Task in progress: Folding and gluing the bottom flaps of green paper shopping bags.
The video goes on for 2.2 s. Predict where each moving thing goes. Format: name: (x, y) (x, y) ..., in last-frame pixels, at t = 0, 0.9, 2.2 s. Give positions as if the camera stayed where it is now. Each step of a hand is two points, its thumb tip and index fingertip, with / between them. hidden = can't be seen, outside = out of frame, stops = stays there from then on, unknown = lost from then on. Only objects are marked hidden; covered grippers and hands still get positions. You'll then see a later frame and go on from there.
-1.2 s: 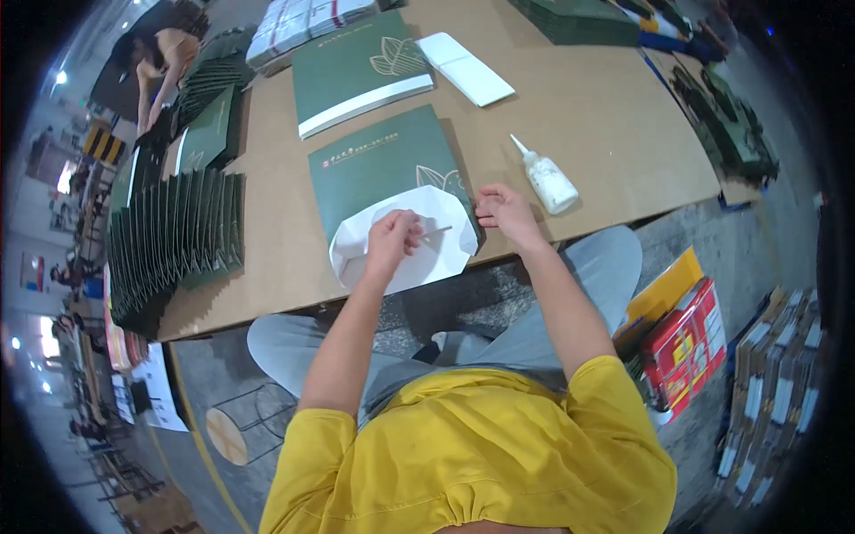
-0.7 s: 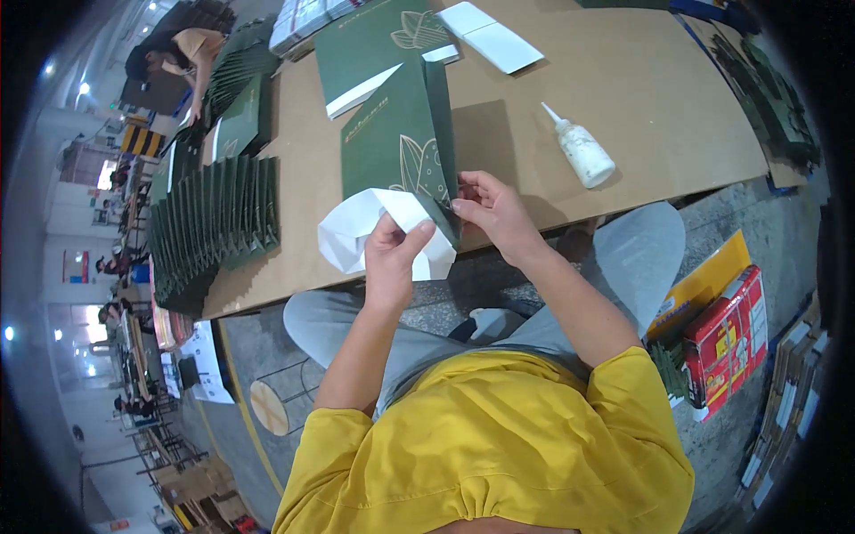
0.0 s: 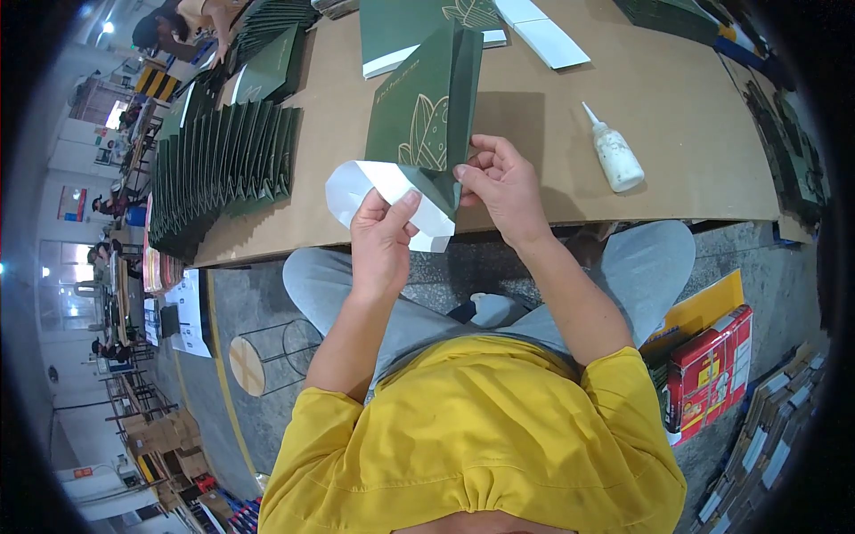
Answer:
left hand: (409, 195)/(408, 184) (356, 213)/(356, 193) (382, 198)/(381, 180)
right hand: (458, 168)/(465, 145) (413, 182)/(401, 160) (424, 185)/(428, 162)

